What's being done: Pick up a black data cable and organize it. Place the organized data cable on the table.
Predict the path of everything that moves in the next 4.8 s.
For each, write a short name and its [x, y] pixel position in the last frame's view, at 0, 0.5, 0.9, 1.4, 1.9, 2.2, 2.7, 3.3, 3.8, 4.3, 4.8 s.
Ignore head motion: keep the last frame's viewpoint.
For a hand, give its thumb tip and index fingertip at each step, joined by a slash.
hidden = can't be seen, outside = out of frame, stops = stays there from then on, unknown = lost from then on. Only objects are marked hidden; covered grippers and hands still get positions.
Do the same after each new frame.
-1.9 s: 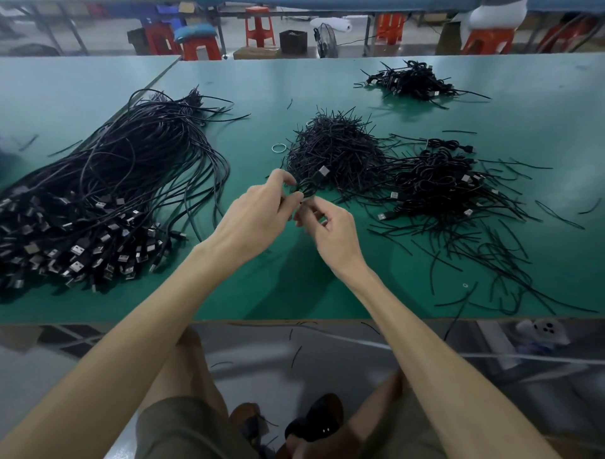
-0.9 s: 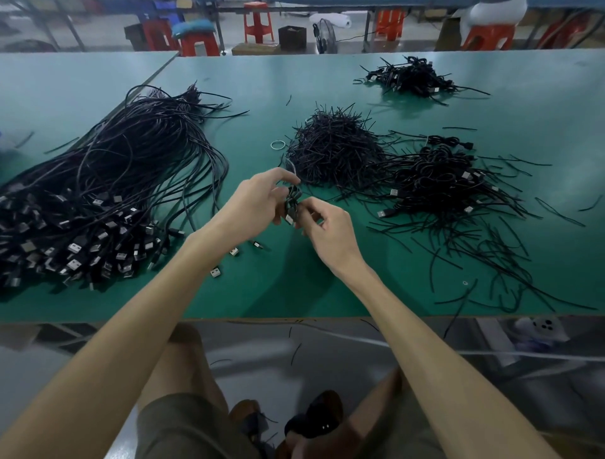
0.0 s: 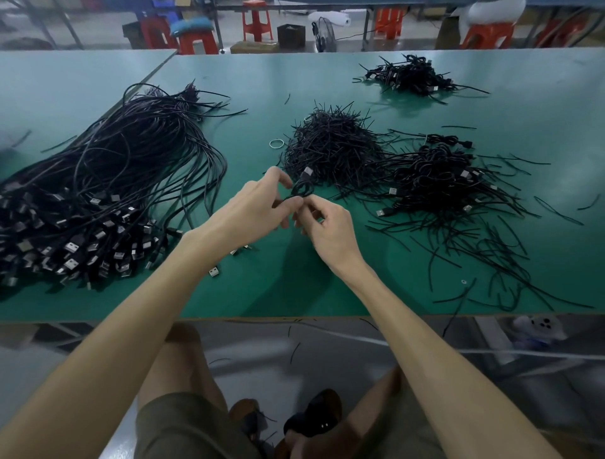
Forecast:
black USB data cable: [301, 188] [298, 202] [302, 193] [297, 203] [293, 210] [300, 203] [309, 187] [309, 187] [372, 181] [430, 176] hidden
black USB data cable: [246, 247] [246, 247] hidden hidden hidden hidden hidden hidden hidden [248, 243] [296, 223]
left hand: [301, 194]/[291, 190] [293, 210]/[303, 200] [298, 196]/[290, 202] [279, 204]/[302, 198] [268, 212]/[304, 193] [287, 200]/[291, 201] [307, 191]/[291, 204] [299, 188]/[293, 194] [266, 206]/[265, 215] [241, 247]/[253, 238] [298, 218]/[300, 223]
right hand: [302, 205]/[296, 221] [302, 208]/[293, 218] [303, 209]/[297, 225] [304, 211]/[295, 222] [297, 206]/[291, 220] [292, 209]/[287, 225] [305, 203]/[298, 218] [309, 196]/[300, 204] [374, 176]/[370, 183] [439, 179]/[443, 178] [393, 198]/[392, 186]

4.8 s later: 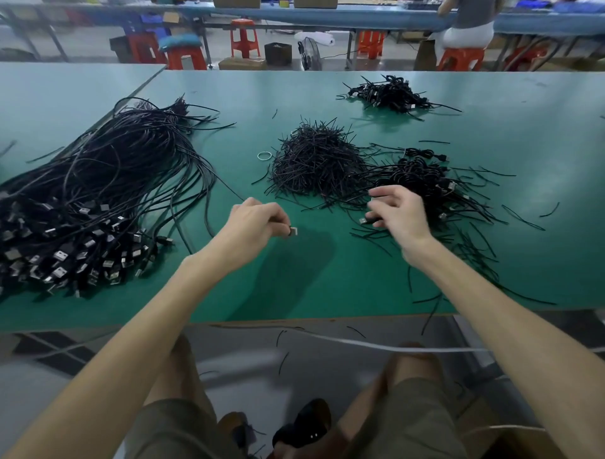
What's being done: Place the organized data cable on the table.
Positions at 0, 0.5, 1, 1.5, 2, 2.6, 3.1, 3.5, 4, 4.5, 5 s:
black USB data cable: [284, 229] [294, 231] [282, 243] [295, 230] [276, 214] [283, 234] [274, 212] [274, 222] [269, 219] [271, 212] [282, 218]
left hand: [286, 226]/[287, 230] [295, 174]/[309, 177] [272, 173]/[286, 196] [304, 240]/[298, 271] [274, 225]/[284, 216] [258, 186]/[270, 213] [274, 205]/[290, 204] [259, 190]/[271, 213] [280, 223]/[287, 230] [261, 184]/[285, 188] [264, 191]/[273, 208]
right hand: [374, 206]/[373, 196] [291, 236]/[280, 234] [293, 234]/[300, 258] [296, 252]/[307, 259] [295, 220]/[292, 239] [312, 225]/[326, 241] [291, 205]/[291, 234] [289, 232]/[305, 251] [293, 217]/[289, 238] [288, 224]/[285, 245] [278, 237]/[284, 217]

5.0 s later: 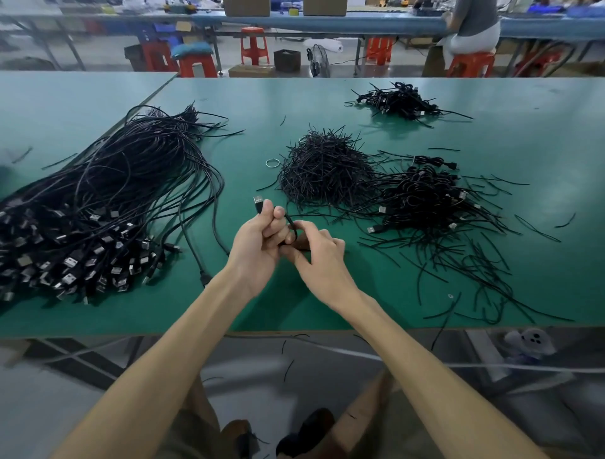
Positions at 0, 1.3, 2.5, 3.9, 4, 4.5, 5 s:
black USB data cable: [288, 227] [306, 232] [279, 238] [278, 201] [275, 199] [278, 200] [281, 202]
left hand: [271, 200]/[280, 218] [303, 215]/[306, 234] [280, 232]/[271, 227] [270, 202]/[277, 225] stops
right hand: [284, 246]/[291, 226] [299, 240]/[296, 236] [298, 249]/[289, 247] [307, 227]/[310, 219] [304, 217]/[312, 211] [302, 201]/[304, 209] [299, 213]/[303, 224]

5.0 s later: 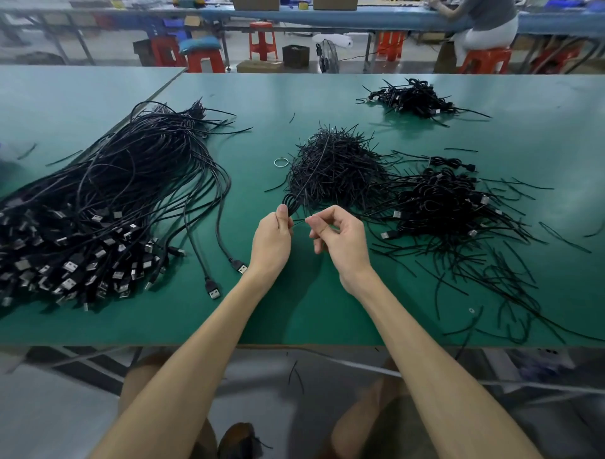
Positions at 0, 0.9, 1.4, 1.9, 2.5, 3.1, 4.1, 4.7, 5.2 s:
black USB data cable: [290, 205] [299, 211] [296, 212] [310, 214] [304, 219] [296, 216] [299, 215] [302, 216] [305, 223]
black twist tie: [301, 221] [298, 223] [296, 225] [301, 223] [295, 231] [294, 227] [295, 227] [300, 227] [312, 226]
left hand: [281, 203]/[288, 231] [289, 206]/[288, 232] [286, 209]/[285, 231] [297, 212]/[297, 238] [292, 214]/[289, 237] [284, 211]/[286, 234] [285, 209]/[284, 237] [288, 210]/[287, 240] [288, 223]/[304, 224]
right hand: [310, 217]/[314, 229] [303, 224]/[308, 236] [297, 227]/[305, 227] [300, 220]/[301, 204] [295, 233]/[300, 221] [298, 233]/[299, 223] [298, 232]/[299, 231] [305, 231]/[307, 236] [318, 227]/[322, 232]

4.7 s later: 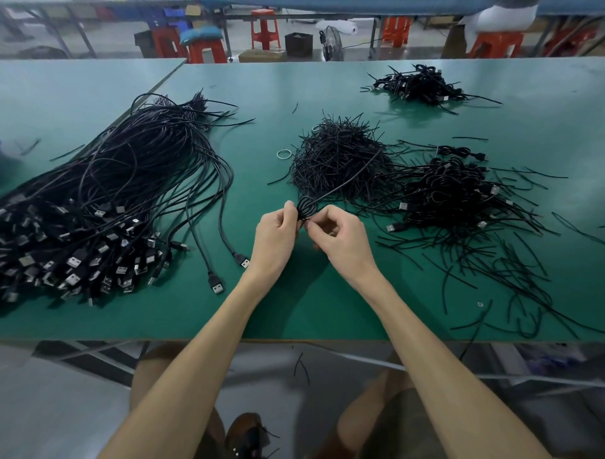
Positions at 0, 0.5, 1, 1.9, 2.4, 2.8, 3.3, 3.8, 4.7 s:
black USB data cable: [305, 209] [309, 216] [308, 224] [320, 223] [326, 207] [323, 222] [330, 208] [328, 227] [335, 220]
left hand: [291, 203]/[290, 233] [292, 216]/[308, 217] [293, 227]/[317, 179] [308, 214]/[309, 213] [330, 206]/[324, 200] [324, 221]/[330, 213] [324, 202]/[310, 220] [305, 221]/[322, 217] [329, 211]/[321, 212]
right hand: [309, 224]/[310, 230] [322, 220]/[325, 225] [318, 220]/[321, 227] [320, 221]/[318, 224] [326, 222]/[332, 227] [323, 223]/[328, 225] [322, 223]/[328, 226] [325, 222]/[327, 226] [323, 231]/[327, 227]

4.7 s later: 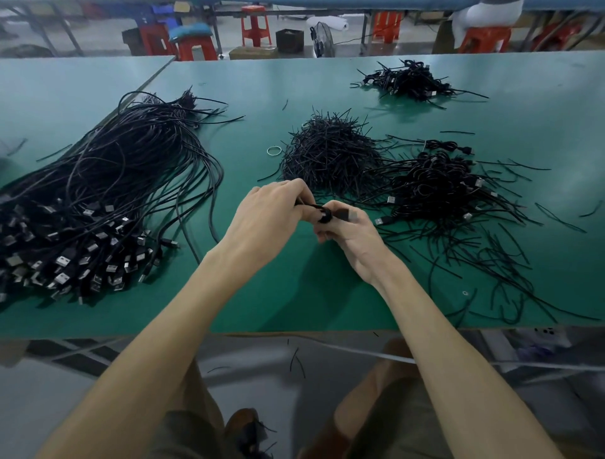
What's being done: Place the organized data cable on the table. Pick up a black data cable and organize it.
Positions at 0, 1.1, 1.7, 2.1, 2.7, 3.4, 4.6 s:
black USB data cable: [323, 214] [314, 204] [432, 177] [437, 172] [437, 178] hidden hidden
black USB data cable: [211, 217] [211, 217] [233, 255] [238, 246] [276, 215] [303, 239] [253, 233]
left hand: [316, 206]/[309, 206] [304, 202]/[305, 221] [227, 251]/[243, 244] [233, 255]/[240, 243] [286, 220]/[281, 230] [306, 178]/[333, 200] [217, 175]/[233, 180]
right hand: [312, 225]/[315, 221] [316, 210]/[308, 214] [437, 175]/[437, 177] [444, 176]/[447, 170] [425, 191]/[457, 167] [316, 221]/[305, 227] [278, 242]/[296, 267]

